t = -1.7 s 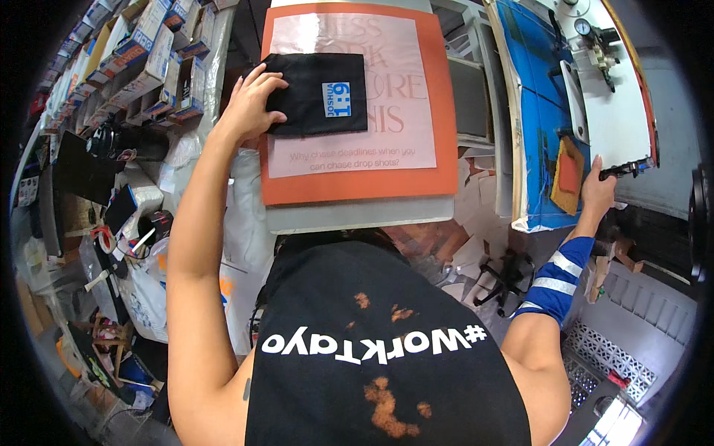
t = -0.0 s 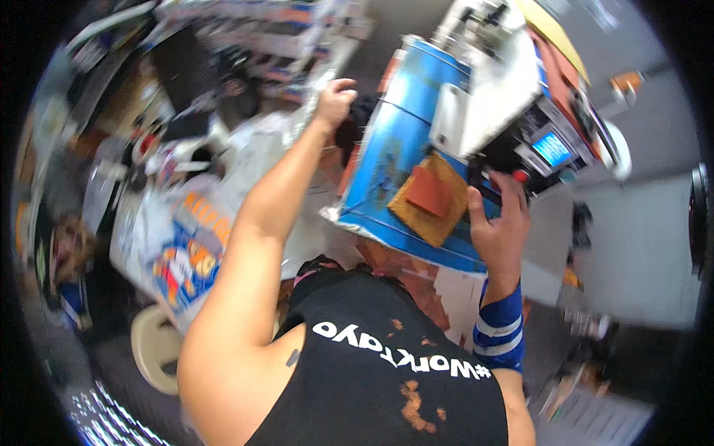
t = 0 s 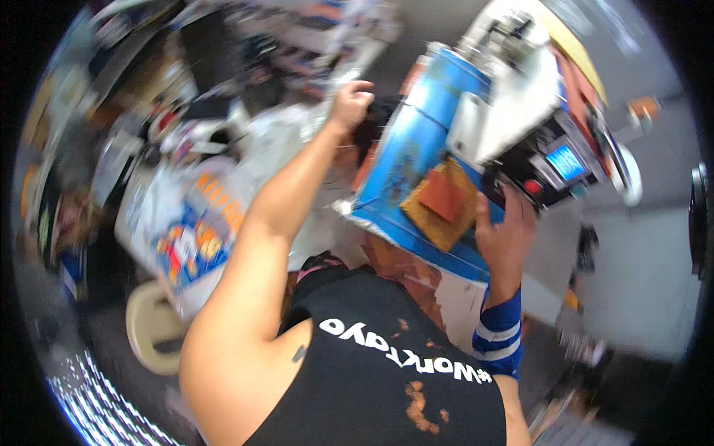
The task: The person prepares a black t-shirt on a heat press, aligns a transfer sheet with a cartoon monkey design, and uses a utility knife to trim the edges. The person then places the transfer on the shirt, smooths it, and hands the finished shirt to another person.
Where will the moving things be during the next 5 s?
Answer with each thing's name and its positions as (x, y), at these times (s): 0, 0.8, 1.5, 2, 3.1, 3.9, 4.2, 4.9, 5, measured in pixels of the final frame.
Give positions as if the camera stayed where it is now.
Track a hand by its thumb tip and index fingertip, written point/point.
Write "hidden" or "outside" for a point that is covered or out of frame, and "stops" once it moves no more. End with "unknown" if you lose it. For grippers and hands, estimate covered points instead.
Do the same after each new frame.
blue and white heat press head: (474, 145) (553, 274) stops
left hand: (367, 97)/(368, 87) outside outside outside outside outside outside outside outside
right hand: (484, 192)/(502, 186) (411, 217)/(423, 188) (242, 420)/(242, 412) unknown

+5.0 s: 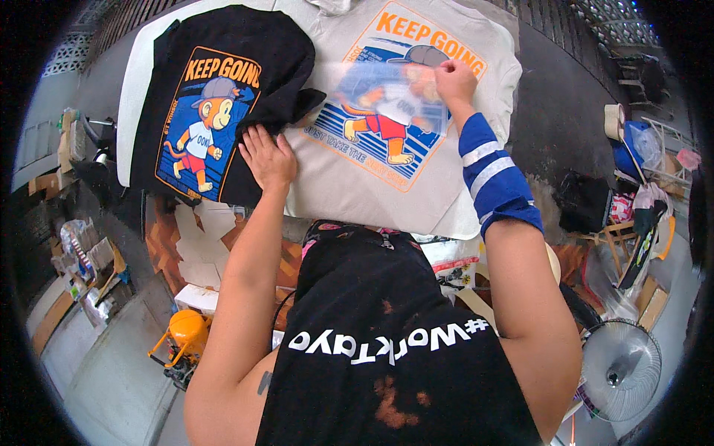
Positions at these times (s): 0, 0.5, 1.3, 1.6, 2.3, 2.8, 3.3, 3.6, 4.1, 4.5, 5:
black t-shirt with small chest logo: hidden hidden hidden hidden (341, 420) (343, 422) (397, 442) (408, 445) outside (375, 440) (369, 423)
translucent transfer film: (396, 84) (465, 56) (413, 330) (349, 370) hidden hidden hidden hidden hidden hidden hidden
left hand: (280, 136)/(256, 125) (281, 136)/(259, 127) (355, 323)/(409, 325) (354, 364)/(358, 364) (357, 398)/(359, 396) (359, 429)/(356, 431) outside outside (400, 429)/(397, 430) (418, 431)/(423, 435) (418, 430)/(419, 428)
right hand: (442, 67)/(442, 67) (546, 88)/(547, 90) (387, 355)/(388, 354) (327, 418)/(330, 418) outside outside outside/(266, 445) outside outside outside (304, 425)/(305, 428)

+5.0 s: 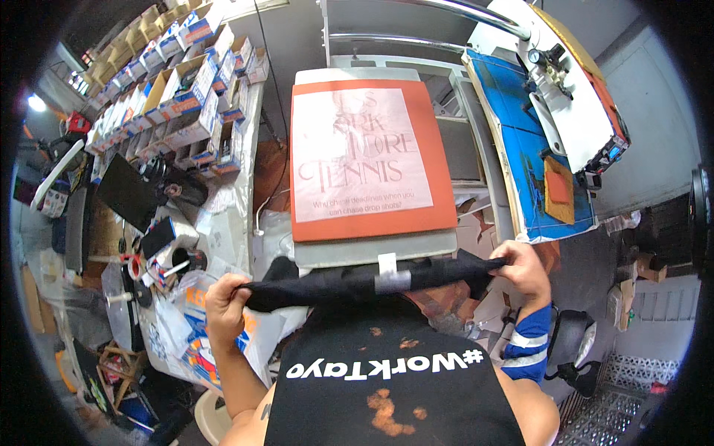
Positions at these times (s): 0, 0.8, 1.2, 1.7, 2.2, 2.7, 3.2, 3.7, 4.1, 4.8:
black t-shirt with small chest logo: (368, 284) (371, 189) stops
left hand: (243, 285)/(241, 285) (369, 199)/(370, 178) unknown
right hand: (498, 269)/(499, 259) (400, 183)/(395, 176) (402, 175)/(392, 168) (398, 157)/(392, 152) (393, 161)/(399, 155) (395, 160)/(399, 158) (397, 161)/(399, 154) (392, 160)/(395, 157) (387, 159)/(390, 155) (398, 162)/(405, 143)

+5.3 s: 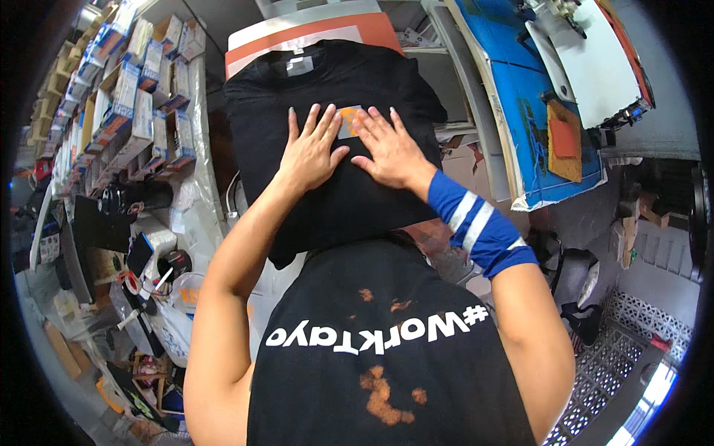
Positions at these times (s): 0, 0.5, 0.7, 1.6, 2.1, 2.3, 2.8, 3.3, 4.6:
black t-shirt with small chest logo: (335, 151) (335, 151) (301, 193) (232, 265) (314, 281) (316, 248) (330, 244) (338, 244) (334, 121)
left hand: (344, 143)/(336, 110) (311, 98)/(317, 99) (259, 111)/(268, 105) (107, 364)/(101, 356) (134, 326)/(123, 320) (136, 309)/(127, 302) (143, 283)/(140, 269) (120, 270)/(126, 263) (247, 203)/(262, 202)
right hand: (355, 149)/(359, 113) (367, 97)/(378, 97) (284, 168)/(269, 168) (378, 228)/(360, 200) (560, 190)/(565, 179) (566, 197)/(559, 186) (544, 178)/(542, 173) (558, 173)/(556, 166) (432, 157)/(433, 167)

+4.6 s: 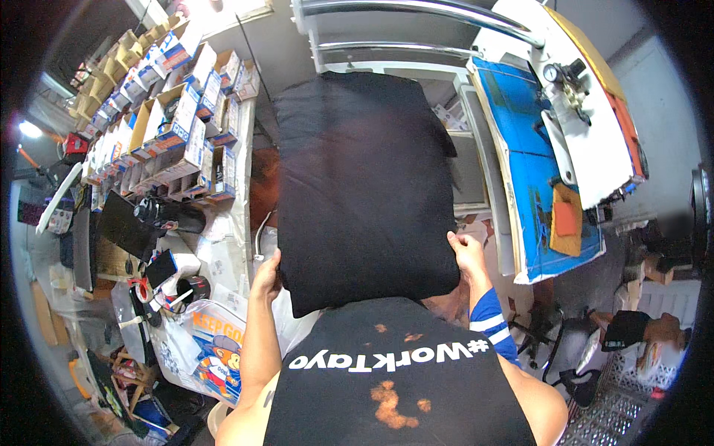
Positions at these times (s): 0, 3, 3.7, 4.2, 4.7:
black t-shirt with small chest logo: (366, 190) (346, 20) (397, 16) (351, 75) (367, 81)

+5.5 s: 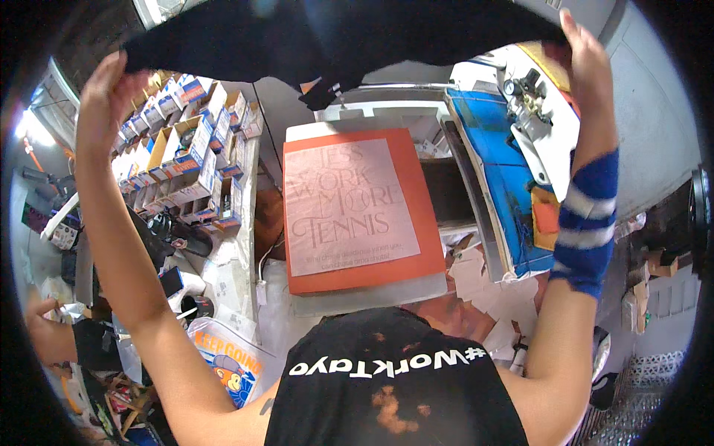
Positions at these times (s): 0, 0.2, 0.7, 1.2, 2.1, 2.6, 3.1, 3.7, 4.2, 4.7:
black t-shirt with small chest logo: (340, 39) (354, 164) (358, 225) (359, 224) (362, 248) (362, 240) (356, 230) (361, 215) (354, 207) (356, 203)
left hand: (118, 56)/(131, 55) (167, 201)/(201, 227) (258, 316)/(262, 313) (268, 287)/(276, 287) (274, 291)/(289, 295) (266, 295)/(275, 296) (279, 308)/(291, 308) (283, 166)/(286, 166) (261, 145)/(259, 150) (338, 161)/(333, 143)
right hand: (565, 22)/(556, 30) (527, 171)/(523, 177) (474, 276)/(475, 268) (466, 264)/(463, 265) (461, 273)/(454, 275) (462, 265)/(455, 266) (445, 276)/(434, 276) (424, 145)/(418, 150) (422, 131)/(427, 140) (348, 159)/(350, 143)

